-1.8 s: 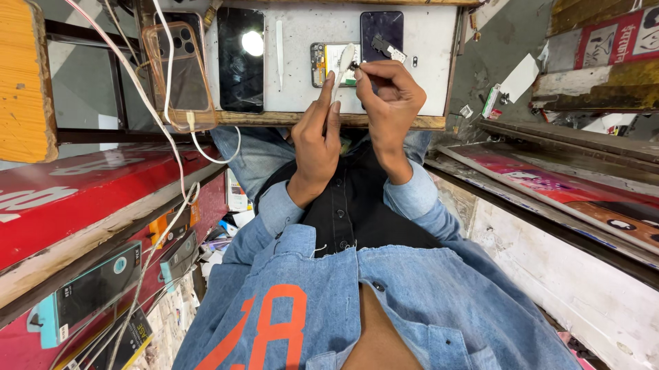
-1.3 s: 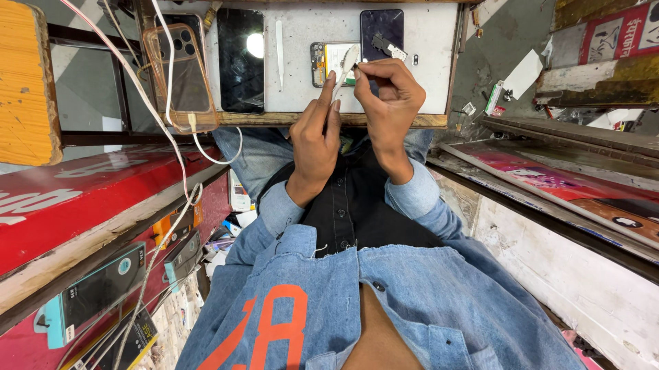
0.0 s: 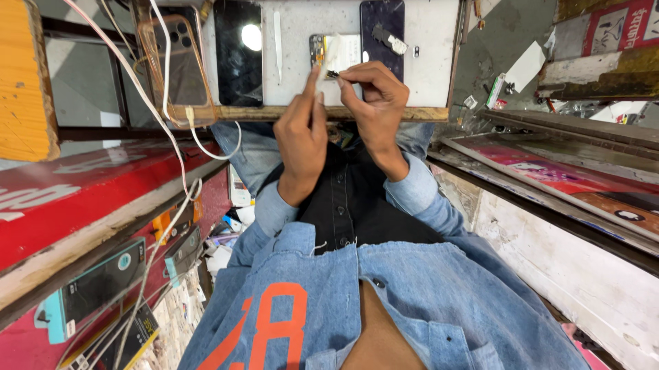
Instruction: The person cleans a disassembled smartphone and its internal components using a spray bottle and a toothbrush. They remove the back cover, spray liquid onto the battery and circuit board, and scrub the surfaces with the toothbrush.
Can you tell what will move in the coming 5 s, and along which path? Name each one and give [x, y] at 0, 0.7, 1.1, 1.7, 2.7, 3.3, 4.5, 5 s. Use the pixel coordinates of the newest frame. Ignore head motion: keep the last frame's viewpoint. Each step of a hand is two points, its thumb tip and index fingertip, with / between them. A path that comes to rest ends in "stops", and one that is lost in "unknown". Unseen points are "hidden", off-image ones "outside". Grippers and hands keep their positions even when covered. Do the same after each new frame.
white toothbrush: [321, 70] [323, 96] [327, 94] [328, 95] [305, 81] [337, 99] [324, 97] [319, 83]
small green circuit board: [334, 75] [346, 72] [347, 70] [348, 74] [334, 97] [357, 82] [359, 74] [351, 70]
left hand: [319, 100]/[314, 70] [320, 113]/[315, 83] [322, 111]/[317, 81] [323, 113]/[320, 86] [325, 98]/[328, 107] [330, 116]/[331, 86] [319, 117]/[320, 88] [317, 109]/[318, 77]
right hand: [344, 81]/[346, 74] [347, 78]/[350, 70] [346, 76]/[347, 68] [351, 75]/[351, 67] [345, 102]/[325, 86] [367, 82]/[351, 62] [371, 69]/[364, 66] [363, 70]/[357, 67]

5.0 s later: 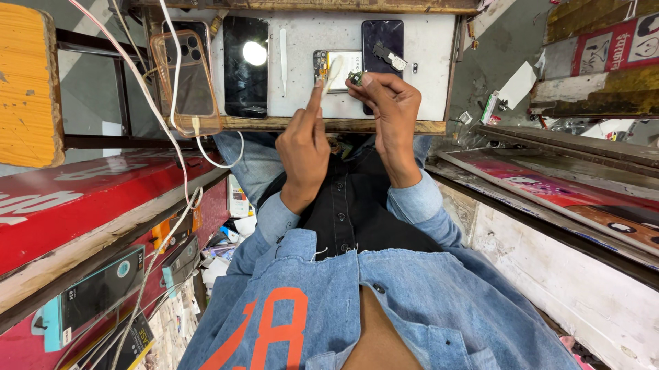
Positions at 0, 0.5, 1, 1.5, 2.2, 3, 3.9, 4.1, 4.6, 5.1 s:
white toothbrush: [324, 89] [328, 97] [325, 93] [332, 90] [279, 73] [284, 73] [297, 111] [288, 80] [297, 79] [330, 99]
small green circuit board: [355, 78] [353, 80] [350, 82] [351, 79] [418, 85] [410, 101] [409, 95] [409, 93] [409, 93] hidden
black and silver speaker module: [389, 57] [389, 57] [389, 57] [389, 57] [389, 57] [389, 57] [361, 68] [338, 91] [340, 90] [362, 79]
left hand: [322, 115]/[323, 84] [319, 113]/[321, 86] [317, 116]/[320, 86] [320, 115]/[321, 84] [286, 112]/[274, 77] [288, 110]/[279, 77] [323, 106]/[316, 82] [326, 97]/[326, 80] [304, 98]/[311, 88] [329, 115]/[338, 101]
right hand: [367, 78]/[362, 75] [365, 74]/[354, 73] [348, 87]/[349, 64] [354, 85]/[351, 73] [425, 80]/[423, 77] [408, 92]/[421, 88] [377, 81]/[374, 65] [361, 97]/[351, 87] [357, 94]/[357, 88] [367, 83]/[372, 75]

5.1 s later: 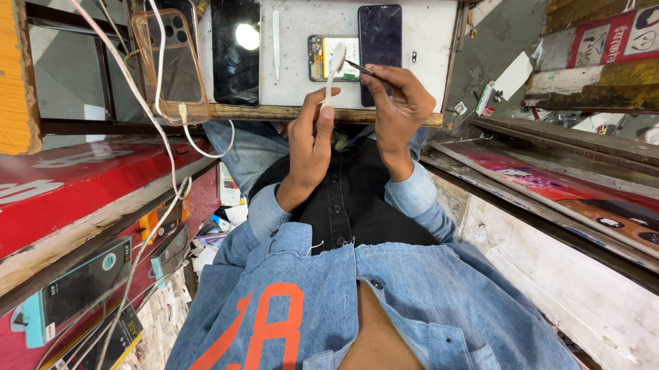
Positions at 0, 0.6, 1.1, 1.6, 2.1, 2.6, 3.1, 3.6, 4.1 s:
white toothbrush: [328, 90] [339, 93] [339, 89] [345, 95] [341, 87] [342, 91] [345, 98] [344, 95] [343, 91]
black and silver speaker module: [362, 70] [347, 59] stops

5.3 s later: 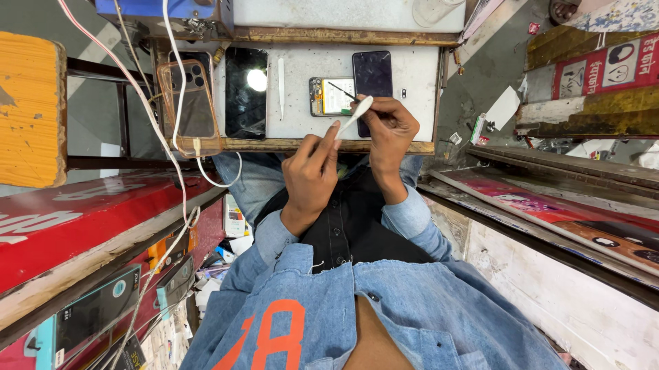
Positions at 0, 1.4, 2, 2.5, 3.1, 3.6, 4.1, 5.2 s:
white toothbrush: [343, 127] [341, 127] [340, 121] [339, 120] [345, 120] [330, 114] [284, 123] [293, 101]
left hand: [338, 142]/[337, 121] [332, 142]/[332, 123] [334, 137]/[330, 117] [332, 136]/[330, 117] [338, 132]/[337, 112] [330, 128]/[326, 109] [322, 123]/[316, 109] [330, 103]/[332, 95]

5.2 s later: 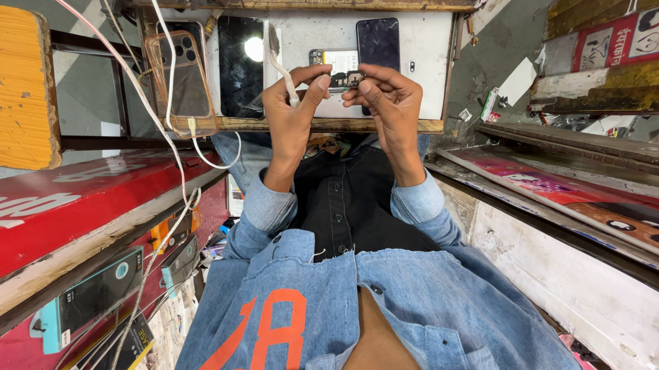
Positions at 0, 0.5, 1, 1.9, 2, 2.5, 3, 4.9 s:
white toothbrush: [286, 76] [282, 78] [282, 85] [270, 79] [277, 80] [283, 83] [274, 83] [281, 99]
black and silver speaker module: [345, 80] [414, 50] [430, 52] [417, 60] stops
left hand: [327, 79]/[329, 70] [301, 85]/[313, 80] [300, 97]/[310, 94] [277, 94]/[274, 73] [283, 94]/[279, 76] [286, 97]/[283, 80] [274, 99]/[292, 92] [279, 108]/[296, 104]
right hand: [362, 84]/[360, 68] [419, 65]/[422, 61] [432, 75]/[436, 71] [351, 73]/[332, 71] [328, 73]/[324, 64] [334, 64]/[331, 57] outside outside

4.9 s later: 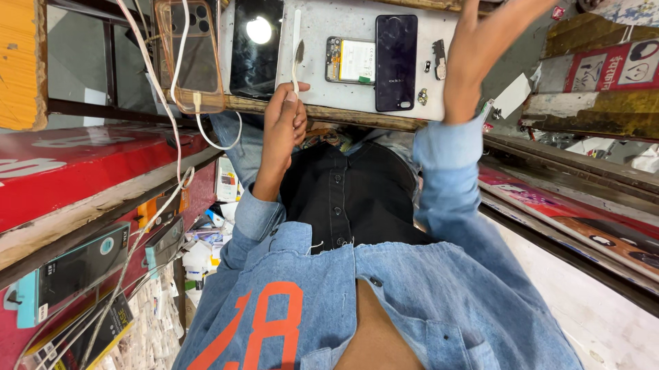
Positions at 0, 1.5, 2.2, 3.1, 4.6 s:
white toothbrush: [295, 84] [326, 83] [335, 77] [329, 74] [316, 78]
left hand: [293, 93]/[309, 91] [325, 95]/[323, 75] [338, 109]/[322, 71] [332, 109]/[317, 64] [317, 100]/[306, 65]
right hand: outside [336, 106]/[349, 60] [354, 112]/[356, 59] [357, 78]/[356, 40] [337, 74]/[340, 39]

